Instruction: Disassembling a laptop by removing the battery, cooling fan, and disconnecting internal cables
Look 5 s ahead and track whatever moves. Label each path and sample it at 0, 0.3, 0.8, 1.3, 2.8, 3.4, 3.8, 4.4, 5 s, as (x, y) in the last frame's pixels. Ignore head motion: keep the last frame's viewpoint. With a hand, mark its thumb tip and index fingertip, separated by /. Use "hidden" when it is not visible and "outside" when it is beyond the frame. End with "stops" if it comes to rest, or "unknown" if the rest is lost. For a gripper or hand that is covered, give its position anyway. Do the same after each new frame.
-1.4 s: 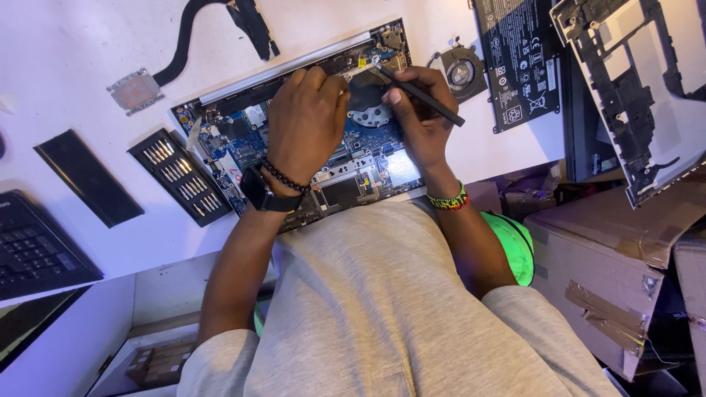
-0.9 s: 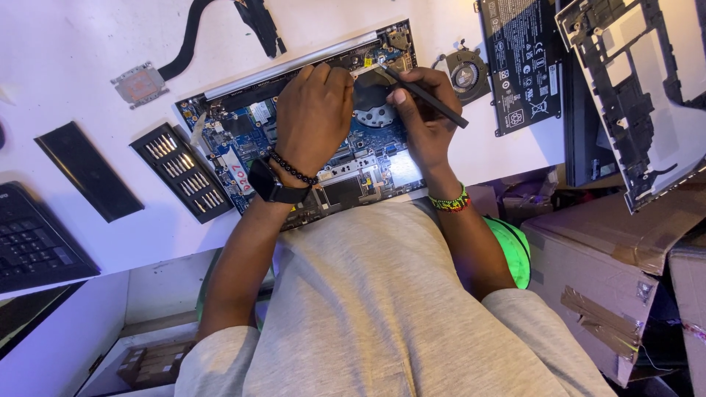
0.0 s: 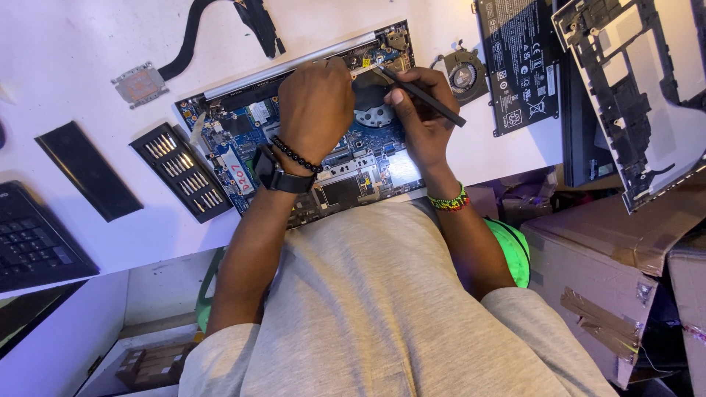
black precision screwdriver: (424, 97) (426, 96) (426, 96) (427, 96) (423, 97) (373, 92) (370, 84) (362, 78) (375, 66)
left hand: (342, 81)/(340, 89) (341, 88)/(342, 86) (343, 83)/(344, 87) (342, 85)/(343, 87) (333, 112)/(350, 89) (266, 181)/(264, 167) (252, 175)/(255, 160) (249, 174)/(252, 157) (238, 181)/(239, 165)
right hand: (395, 91)/(402, 78) (397, 90)/(404, 77) (397, 90)/(404, 76) (397, 90)/(404, 76) (397, 94)/(402, 80) (356, 93)/(351, 82) (350, 85)/(346, 79) (351, 85)/(344, 79) (352, 69)/(360, 72)

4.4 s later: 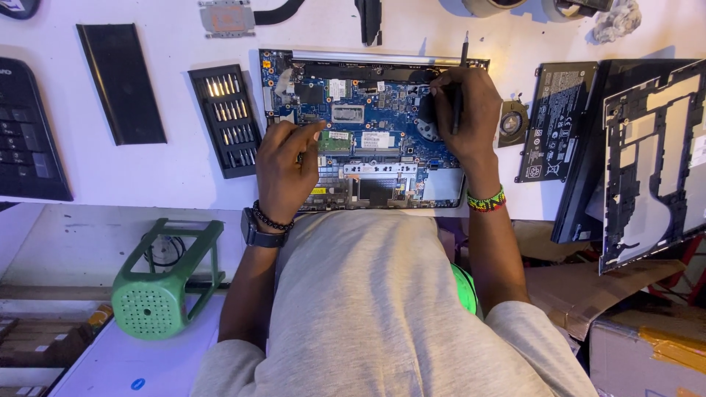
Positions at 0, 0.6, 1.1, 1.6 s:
black precision screwdriver: (460, 86) (478, 80) (479, 89) (419, 126)
left hand: (311, 138)/(323, 122) (296, 142)/(306, 126) (278, 176)/(288, 159) (290, 195)/(292, 178)
right hand: (445, 89)/(444, 81) (452, 76)/(464, 80) (455, 72)/(464, 68) (420, 143)/(407, 120)

